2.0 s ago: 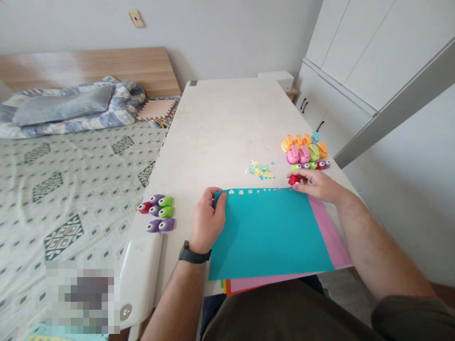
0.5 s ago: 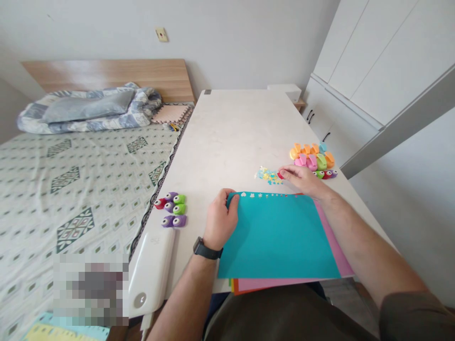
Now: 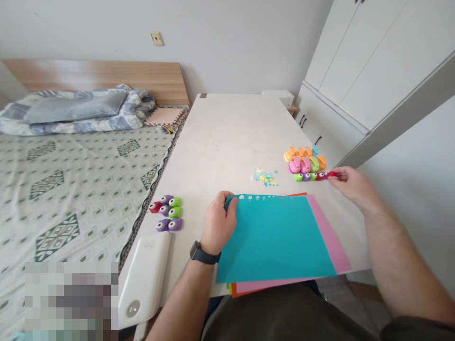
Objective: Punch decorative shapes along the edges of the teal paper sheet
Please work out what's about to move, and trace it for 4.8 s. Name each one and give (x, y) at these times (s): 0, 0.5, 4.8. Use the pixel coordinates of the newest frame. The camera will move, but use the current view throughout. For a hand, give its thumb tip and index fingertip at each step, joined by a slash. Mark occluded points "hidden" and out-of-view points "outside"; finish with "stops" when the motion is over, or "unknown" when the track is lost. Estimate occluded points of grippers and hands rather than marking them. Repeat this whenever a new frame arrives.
teal paper sheet: (274, 237) (274, 237) (277, 249)

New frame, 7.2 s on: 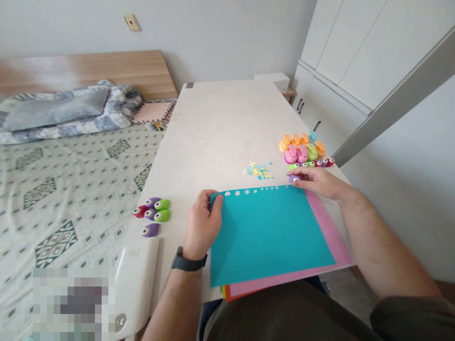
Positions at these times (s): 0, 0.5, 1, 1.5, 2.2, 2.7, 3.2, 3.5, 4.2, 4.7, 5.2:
small purple craft punch: (294, 179) (296, 180) (295, 180) (294, 184) stops
right hand: (293, 185)/(286, 175) (296, 189)/(287, 176) (294, 187)/(286, 173) (295, 193)/(284, 180) (296, 196)/(286, 185) (295, 196)/(287, 186) (295, 198)/(285, 186) (294, 198)/(285, 186) stops

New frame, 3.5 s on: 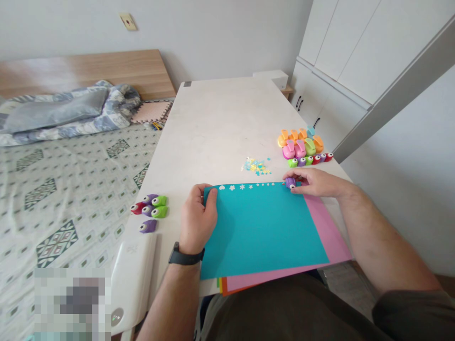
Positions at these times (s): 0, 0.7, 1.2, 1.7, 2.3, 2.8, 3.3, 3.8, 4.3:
left hand: (216, 191)/(214, 190) (216, 191)/(214, 190) (215, 191)/(213, 190) (215, 190)/(213, 190) (216, 191)/(214, 190) (215, 191)/(213, 190) (214, 190)/(212, 190) (213, 189)/(212, 190) (245, 189)/(244, 175)

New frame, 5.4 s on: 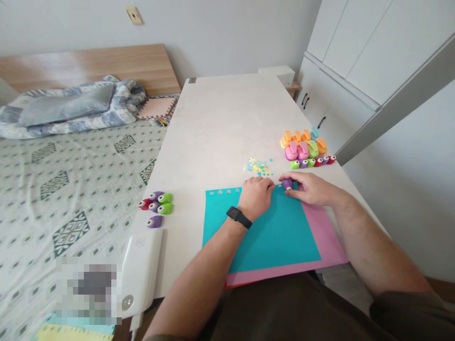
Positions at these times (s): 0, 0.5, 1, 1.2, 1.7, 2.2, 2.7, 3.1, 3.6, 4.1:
left hand: (274, 186)/(273, 189) (273, 186)/(273, 188) (274, 186)/(274, 189) (274, 186)/(274, 189) (277, 188)/(275, 188) (294, 195)/(283, 184) (292, 194)/(282, 186) stops

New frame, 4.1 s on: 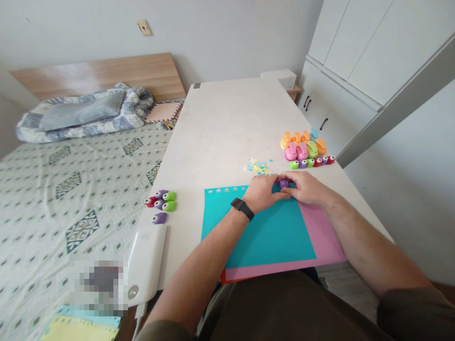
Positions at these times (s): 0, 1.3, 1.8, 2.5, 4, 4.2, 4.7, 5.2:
left hand: (290, 196)/(282, 184) (288, 201)/(282, 184) (275, 188)/(279, 179) (275, 188)/(279, 179) (291, 197)/(282, 183) stops

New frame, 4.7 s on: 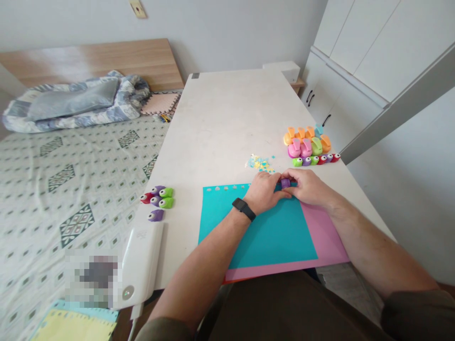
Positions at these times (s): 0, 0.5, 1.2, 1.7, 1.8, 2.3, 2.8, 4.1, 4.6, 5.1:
teal paper sheet: (255, 224) (254, 223) (254, 223) (255, 222) (255, 223) (255, 224) (254, 231) (252, 239) stops
small purple craft punch: (286, 183) (285, 182) (287, 177) (291, 167) (292, 167) (294, 165) (291, 166) (294, 166) (285, 170) (278, 169)
left hand: (293, 196)/(283, 184) (292, 196)/(283, 181) (275, 187)/(276, 180) (272, 183)/(275, 180) (273, 183)/(275, 180) (276, 186)/(279, 184) (279, 199)/(279, 196) (264, 201)/(267, 197) stops
right hand: (284, 190)/(280, 184) (283, 189)/(279, 183) (286, 185)/(280, 174) (292, 167)/(288, 165) (294, 164)/(288, 164) (299, 157)/(288, 165) (296, 160)/(287, 166) (302, 153)/(289, 170) (286, 166)/(284, 171) (273, 168)/(281, 169)

